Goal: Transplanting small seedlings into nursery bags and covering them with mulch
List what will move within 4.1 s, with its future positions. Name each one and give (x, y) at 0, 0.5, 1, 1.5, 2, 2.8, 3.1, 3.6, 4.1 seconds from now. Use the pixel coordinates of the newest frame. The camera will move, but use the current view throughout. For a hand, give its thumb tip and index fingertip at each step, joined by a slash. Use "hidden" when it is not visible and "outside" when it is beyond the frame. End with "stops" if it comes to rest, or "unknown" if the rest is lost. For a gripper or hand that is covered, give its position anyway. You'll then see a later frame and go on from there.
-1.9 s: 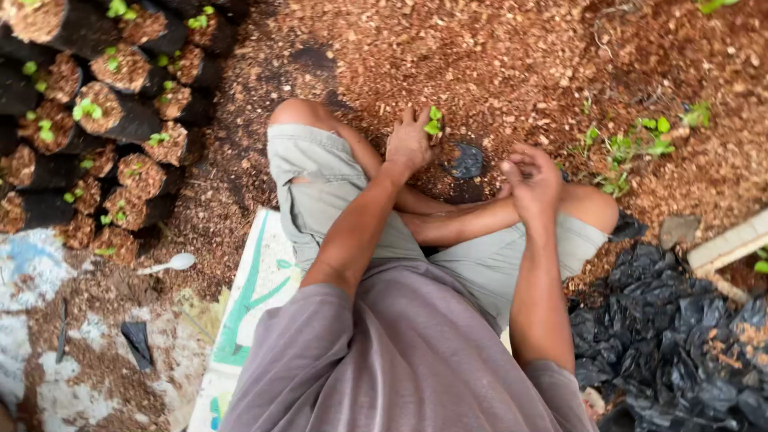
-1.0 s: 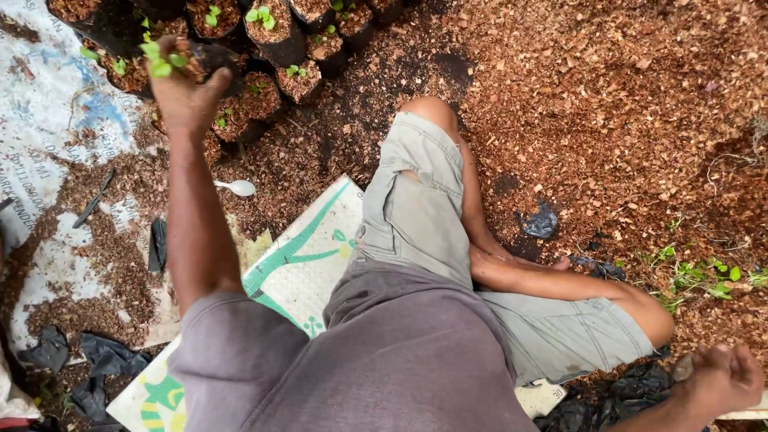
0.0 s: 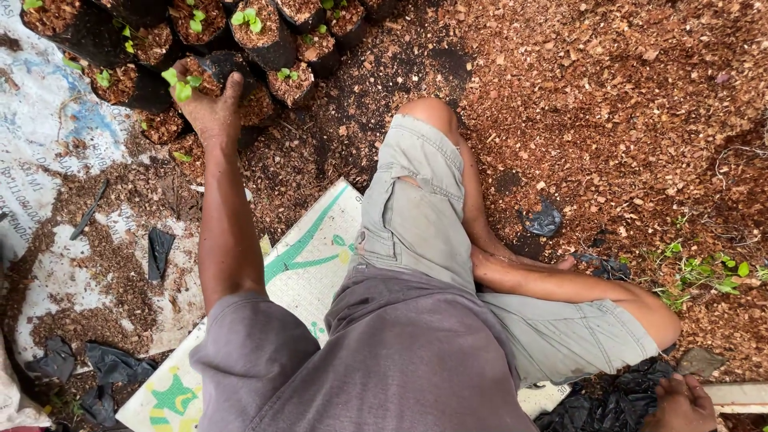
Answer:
black nursery bag with leafy seedling: (209, 73) (210, 66) (220, 56) (241, 77) stops
black plastic nursery bag: (544, 218) (544, 218) (544, 218) (544, 218) (544, 218) (541, 199) (506, 238) (581, 169) (558, 223)
left hand: (235, 73)/(188, 61) (242, 53)/(210, 76) (256, 64)/(195, 53) (259, 95)/(173, 61) (348, 210)/(327, 188) (328, 202)/(329, 187) (342, 203)/(325, 186) (357, 167)/(347, 160) (551, 204)/(549, 196)
right hand: (677, 373)/(685, 376) (659, 365)/(667, 367) (668, 362)/(682, 359) (530, 215)/(532, 197) (521, 192)/(521, 169) (534, 201)/(544, 199) (500, 232)/(499, 227) (579, 177)/(598, 161) (555, 227)/(559, 224)

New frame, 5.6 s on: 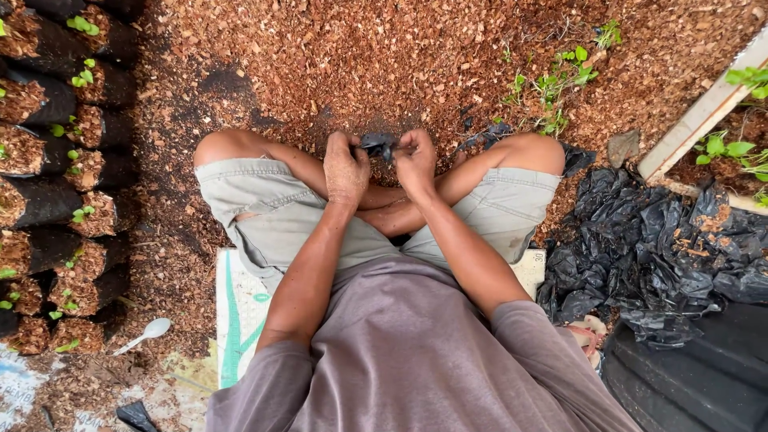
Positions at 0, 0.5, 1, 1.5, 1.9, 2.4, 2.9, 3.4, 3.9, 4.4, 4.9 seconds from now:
black plastic nursery bag: (378, 145) (385, 144) (373, 155) (389, 159) (387, 160) (383, 156) (381, 157) (381, 154) (386, 155) (381, 133) (373, 114)
left hand: (357, 150)/(355, 143) (365, 155)/(364, 152) (352, 159)/(346, 147) (359, 161)/(359, 152) (366, 155)/(359, 148) (356, 161)/(360, 148) (356, 157)/(351, 154) (364, 163)/(353, 145) (357, 160)/(364, 144) (361, 134)/(374, 117) (361, 104)/(362, 94)
right hand: (399, 154)/(402, 141) (395, 147)/(398, 137) (394, 160)/(394, 145) (403, 152)/(414, 150) (399, 158)/(411, 150) (399, 156)/(405, 150) (398, 154)/(403, 159) (393, 153)/(404, 151) (404, 139)/(401, 139) (393, 139)/(386, 140) (391, 128)/(380, 114)

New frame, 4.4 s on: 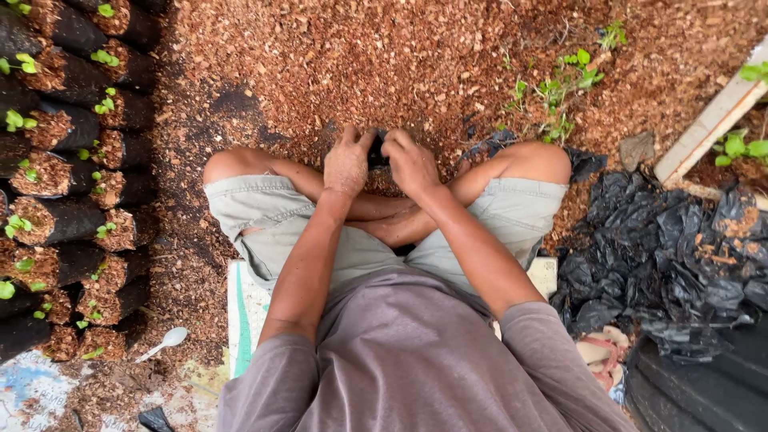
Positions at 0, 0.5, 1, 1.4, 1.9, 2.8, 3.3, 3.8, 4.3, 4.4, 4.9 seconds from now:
black plastic nursery bag: (377, 149) (371, 135) (367, 130) (365, 128) (378, 136) (376, 139) (372, 145) (373, 148) (376, 146) stops
left hand: (360, 149)/(373, 133) (360, 120)/(361, 110) (369, 96)/(348, 60) (353, 85)/(329, 53) (372, 102)/(372, 98) (359, 143)/(362, 133) (352, 139)/(358, 135) (352, 146)/(366, 129) (368, 147)/(357, 138) (359, 153)/(354, 147) (365, 153)/(357, 153)
right hand: (391, 153)/(384, 155) (391, 142)/(380, 129) (384, 139)/(379, 116) (377, 141)/(377, 116) (382, 148)/(380, 127) (381, 154)/(384, 126) (381, 159)/(377, 130) (380, 158)/(375, 136) (380, 153)/(394, 132) (380, 156)/(388, 145) (386, 157)/(399, 141)

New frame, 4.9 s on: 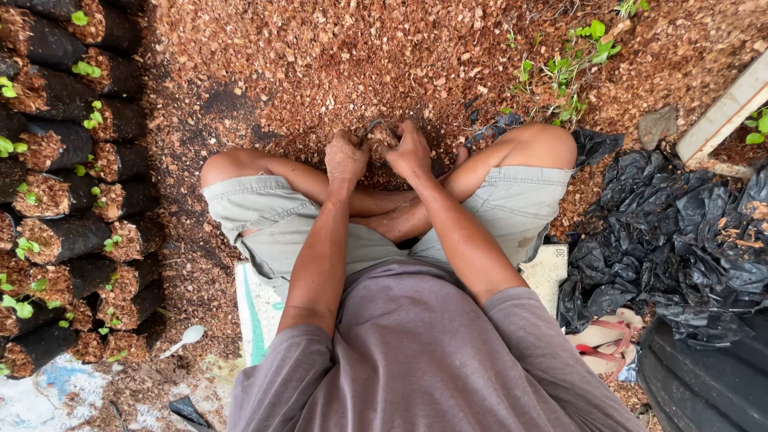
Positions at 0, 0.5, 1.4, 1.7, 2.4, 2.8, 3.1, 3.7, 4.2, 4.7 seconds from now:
black plastic nursery bag: (379, 138) (378, 141) (376, 144) (376, 142) (388, 146) (385, 145) (384, 143) (374, 145) (374, 145) (374, 153)
left hand: (364, 145)/(356, 144) (371, 142)/(354, 137) (358, 124)/(339, 66) (335, 123)/(347, 105) (392, 133)/(392, 126) (369, 139)/(374, 128) (368, 139)/(370, 130) (370, 148)/(360, 141) (347, 137)/(348, 120) (340, 147)/(350, 137)
right hand: (386, 149)/(398, 131) (384, 154)/(395, 139) (385, 153)/(387, 145) (395, 152)/(385, 134) (387, 157)/(389, 129) (388, 155)/(391, 123) (387, 145)/(392, 141) (381, 141)/(395, 134) (386, 145)/(395, 138) (391, 158)/(399, 141)

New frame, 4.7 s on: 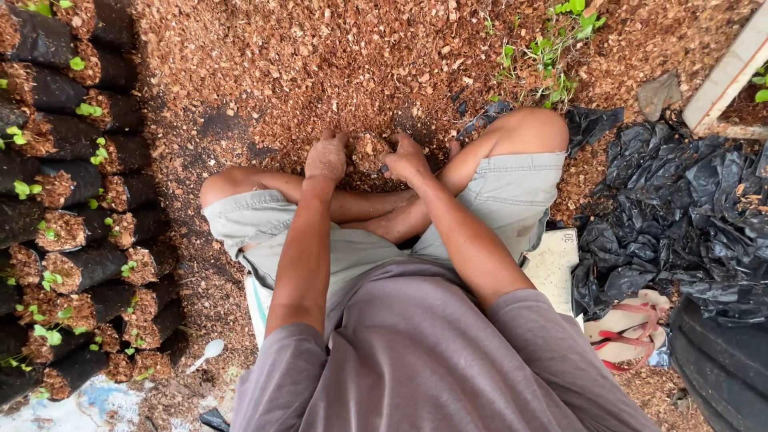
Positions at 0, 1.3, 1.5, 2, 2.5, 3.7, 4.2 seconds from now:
small green seedling: hidden hidden hidden hidden (405, 113) (353, 155) (322, 161)
left hand: (336, 152)/(345, 141) (227, 167)/(235, 162) (156, 224)/(163, 228) (176, 279)/(174, 283) (292, 176)/(291, 171) (365, 151)/(367, 142) (337, 156)/(335, 149)
right hand: (385, 157)/(392, 140) (484, 74)/(473, 54) (538, 25)/(525, 27) (487, 23)/outside (426, 75)/(427, 69) (396, 135)/(397, 128) (412, 168)/(389, 142)

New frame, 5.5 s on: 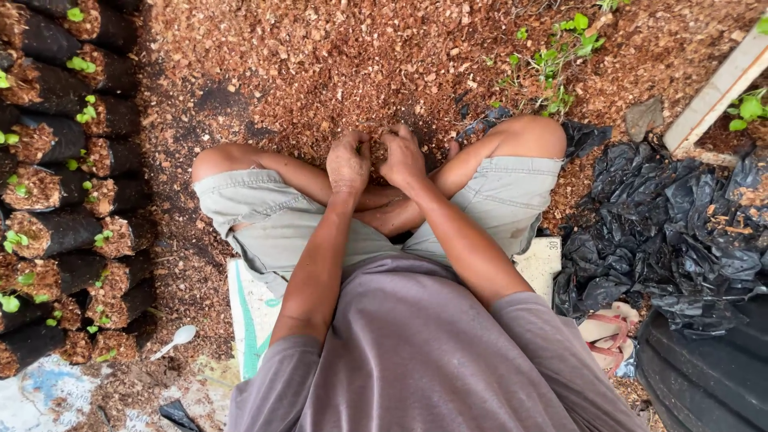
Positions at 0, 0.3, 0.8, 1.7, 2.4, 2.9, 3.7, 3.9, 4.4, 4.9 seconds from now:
black plastic nursery bag: (376, 151) (377, 154) (370, 155) (373, 148) (368, 144) (33, 303) (47, 322) (43, 318) (47, 324) hidden
left hand: (366, 141)/(366, 138) (365, 153)/(370, 145) (360, 153)/(354, 132) (358, 144)/(369, 135) (381, 142)/(383, 115) (90, 287)/(26, 278) (61, 308)/(20, 323) (85, 297)/(32, 312) (125, 295)/(91, 309) (251, 309)/(233, 298)
right hand: (389, 165)/(382, 143) (388, 173)/(377, 141) (391, 169)/(380, 151) (388, 143)/(376, 127) (428, 133)/(432, 107) (449, 141)/(452, 109) (451, 147)/(456, 120) (447, 146)/(451, 117) (371, 171)/(359, 168) (384, 102)/(372, 62)

